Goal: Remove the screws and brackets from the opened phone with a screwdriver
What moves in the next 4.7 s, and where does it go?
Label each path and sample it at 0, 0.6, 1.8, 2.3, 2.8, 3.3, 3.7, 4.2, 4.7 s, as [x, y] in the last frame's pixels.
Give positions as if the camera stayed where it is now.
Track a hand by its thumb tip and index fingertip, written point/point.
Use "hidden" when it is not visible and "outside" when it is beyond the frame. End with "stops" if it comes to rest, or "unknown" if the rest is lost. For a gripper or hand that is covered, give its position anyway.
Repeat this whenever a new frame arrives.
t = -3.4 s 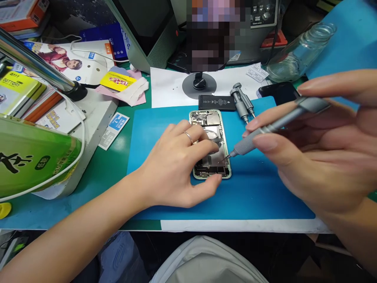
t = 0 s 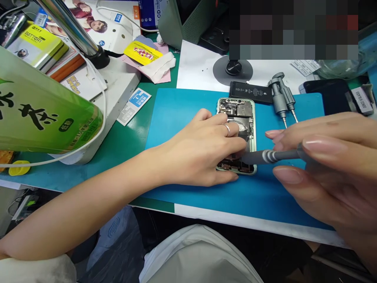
grey precision screwdriver: [276, 156] [276, 157] [275, 157] [274, 158] hidden outside hidden [331, 106] [325, 110]
left hand: [236, 170]/[230, 158] [236, 169]/[231, 158] [241, 170]/[233, 160] [243, 170]/[237, 157] [262, 187]/[239, 156] [254, 173]/[241, 160] [253, 162]/[246, 158] [283, 169]/[275, 151] [275, 160]/[277, 154]

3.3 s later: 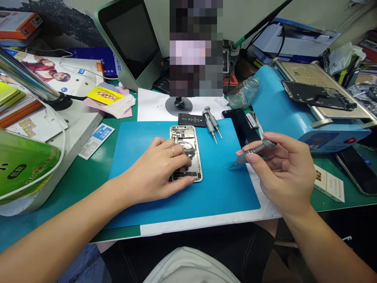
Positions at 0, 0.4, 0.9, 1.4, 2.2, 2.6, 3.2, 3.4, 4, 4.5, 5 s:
grey precision screwdriver: [252, 153] [251, 152] [214, 131] [215, 132] [210, 134] [209, 135] [211, 134] [220, 130] [223, 143] [238, 139] [226, 142]
tiny screw: hidden hidden hidden hidden hidden hidden hidden hidden [217, 165] [211, 170] [216, 173]
left hand: [194, 177]/[188, 169] [191, 169]/[189, 167] [198, 170]/[194, 160] [194, 166]/[195, 162] [194, 165]/[196, 162] [193, 164]/[193, 164] [194, 166]/[191, 167] [192, 165]/[191, 168] [186, 166]/[184, 172] [193, 173]/[193, 177] [194, 178]/[193, 183]
right hand: [245, 156]/[262, 132] [244, 154]/[269, 126] [213, 116]/[217, 104] [214, 119]/[217, 108] [209, 124]/[214, 111] [210, 125]/[215, 110] [209, 126]/[216, 111] [219, 120]/[229, 103] [221, 144]/[217, 124] [241, 136]/[252, 109] [226, 127]/[228, 115]

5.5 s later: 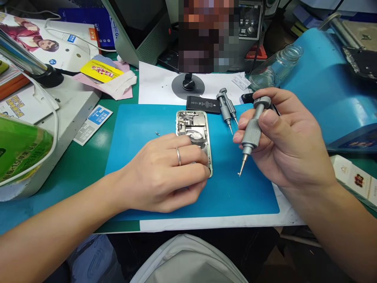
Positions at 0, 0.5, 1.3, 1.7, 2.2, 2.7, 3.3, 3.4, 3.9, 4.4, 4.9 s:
grey precision screwdriver: [253, 132] [240, 135] [238, 135] [234, 136] [239, 133] [242, 130] [242, 131] [243, 131] [242, 131] [247, 127] [268, 121]
tiny screw: [239, 174] [218, 172] hidden hidden hidden hidden hidden hidden hidden hidden hidden
left hand: [205, 174]/[204, 178] [205, 173]/[204, 174] [207, 179]/[207, 182] [209, 178]/[206, 182] [176, 131]/[174, 136] [162, 126]/[161, 129] [165, 119]/[163, 123] [164, 116]/[163, 120] [167, 114]/[168, 118] [169, 114]/[170, 117] [206, 157]/[207, 157]
right hand: [257, 111]/[256, 96] [232, 130]/[249, 103] [232, 133]/[249, 103] [227, 134]/[241, 107] [233, 129]/[252, 101] [233, 127]/[253, 98] [234, 129]/[254, 99] [236, 128]/[254, 97] [235, 129]/[255, 98] [238, 127]/[262, 94] [267, 118]/[307, 83]

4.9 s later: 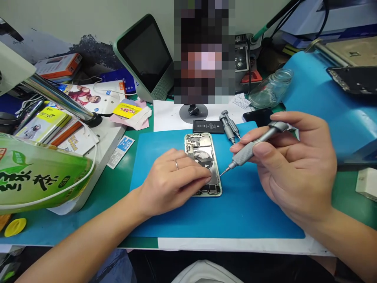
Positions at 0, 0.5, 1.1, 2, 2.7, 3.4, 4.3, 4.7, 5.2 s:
grey precision screwdriver: [253, 147] [254, 148] [251, 150] [250, 151] [250, 151] [246, 148] [237, 177] [229, 178] [226, 180]
left hand: [210, 177]/[210, 177] [212, 179]/[214, 181] [212, 179]/[215, 181] [210, 178]/[213, 181] [210, 176]/[211, 181] [209, 174]/[211, 178] [209, 199]/[207, 184] [208, 197]/[203, 185] [208, 196]/[201, 186]
right hand: [252, 145]/[274, 120] [255, 145]/[282, 120] [249, 148]/[278, 122] [246, 148]/[275, 124] [246, 146]/[272, 127] [242, 143]/[267, 124] [224, 178]/[221, 173] [219, 178]/[215, 175] [216, 187]/[210, 179]

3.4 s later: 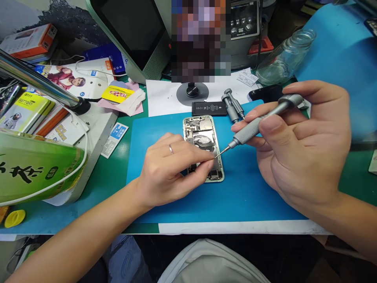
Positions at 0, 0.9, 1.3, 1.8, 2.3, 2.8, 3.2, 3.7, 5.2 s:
grey precision screwdriver: [258, 126] [245, 161] [235, 163] [231, 164] [229, 175] [225, 176] [222, 175] [218, 177] [216, 175]
left hand: [212, 158]/[214, 163] [212, 184]/[209, 170] [211, 183]/[205, 171] [211, 182]/[203, 172] [210, 179]/[200, 173] [209, 177]/[201, 173] stops
right hand: [254, 120]/[289, 93] [229, 162]/[226, 156] [223, 163]/[219, 160] [220, 172]/[213, 164] [227, 183]/[216, 184] [226, 177]/[216, 168] [227, 177]/[221, 171] [230, 176]/[212, 191] [225, 181]/[211, 219]

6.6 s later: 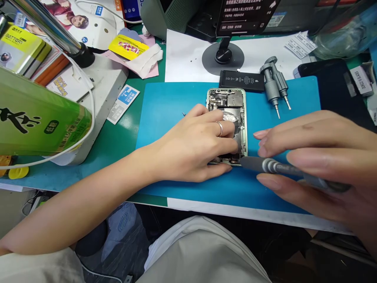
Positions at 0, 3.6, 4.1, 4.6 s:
grey precision screwdriver: [282, 168] hidden hidden [270, 156]

